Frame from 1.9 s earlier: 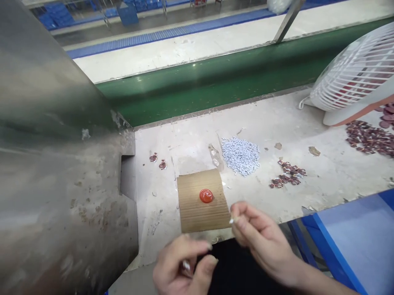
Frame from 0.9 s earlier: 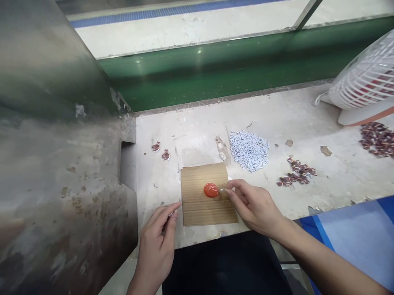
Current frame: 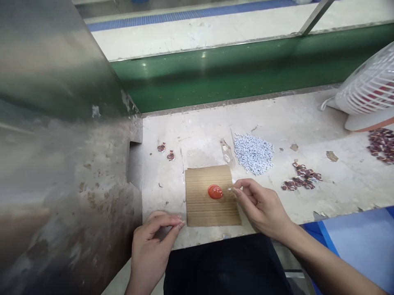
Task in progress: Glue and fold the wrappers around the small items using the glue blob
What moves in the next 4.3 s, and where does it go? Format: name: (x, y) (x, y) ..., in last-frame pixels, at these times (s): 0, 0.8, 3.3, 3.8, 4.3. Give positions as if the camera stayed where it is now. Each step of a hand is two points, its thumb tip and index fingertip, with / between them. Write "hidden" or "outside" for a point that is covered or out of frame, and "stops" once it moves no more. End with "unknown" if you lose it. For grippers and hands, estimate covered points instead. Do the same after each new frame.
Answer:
small pale blue plastic piece: (231, 189) (224, 193) (243, 267) (243, 263) hidden
left hand: (180, 222)/(180, 225) (178, 224)/(172, 219) unknown
right hand: (236, 190)/(234, 194) (229, 193)/(226, 196) (258, 260)/(239, 268) (255, 256)/(243, 271) (256, 249)/(254, 260)

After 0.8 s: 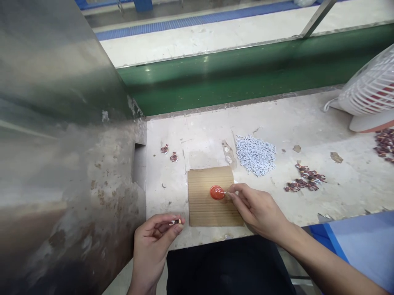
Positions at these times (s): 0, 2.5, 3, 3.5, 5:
small brown toy figure: (175, 222) hidden hidden hidden (247, 268)
small pale blue plastic piece: (225, 193) (241, 261) (241, 257) hidden (260, 270)
right hand: (230, 194)/(228, 196) (255, 253)/(239, 264) (252, 250)/(242, 266) (254, 244)/(252, 256) (267, 259)/outside

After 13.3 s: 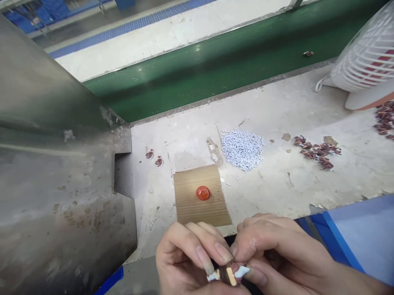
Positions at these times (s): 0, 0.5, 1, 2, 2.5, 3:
small brown toy figure: (226, 275) (308, 179) (258, 293) outside (242, 292) (239, 283)
small pale blue plastic piece: (242, 271) (321, 181) outside outside (255, 294) (250, 285)
right hand: (237, 274)/(235, 270) (316, 184)/(310, 188) (264, 283)/(260, 282) outside outside outside

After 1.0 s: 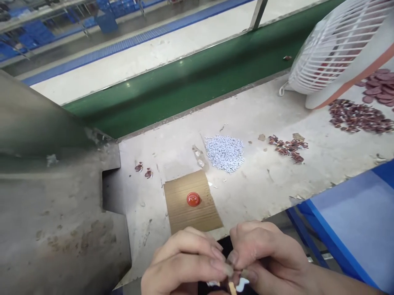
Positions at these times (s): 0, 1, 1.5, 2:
small brown toy figure: (229, 285) outside (216, 287) (216, 280)
small pale blue plastic piece: (243, 284) (226, 294) (226, 287) (225, 280)
right hand: (234, 276)/(231, 275) outside (218, 294)/outside (218, 294)/outside

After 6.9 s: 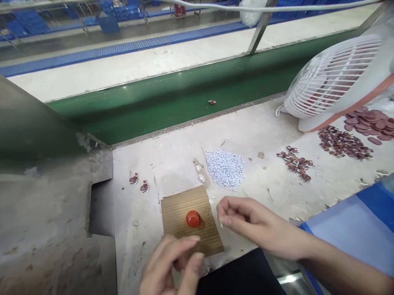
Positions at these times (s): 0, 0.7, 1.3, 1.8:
small brown toy figure: hidden (210, 273) (225, 285) (226, 290)
left hand: (196, 245)/(193, 238) (226, 285)/(215, 262) (232, 278)/(225, 269) outside/(235, 273)
right hand: (217, 216)/(225, 223) (212, 259)/(215, 272) (223, 276)/(223, 284) (226, 288)/outside

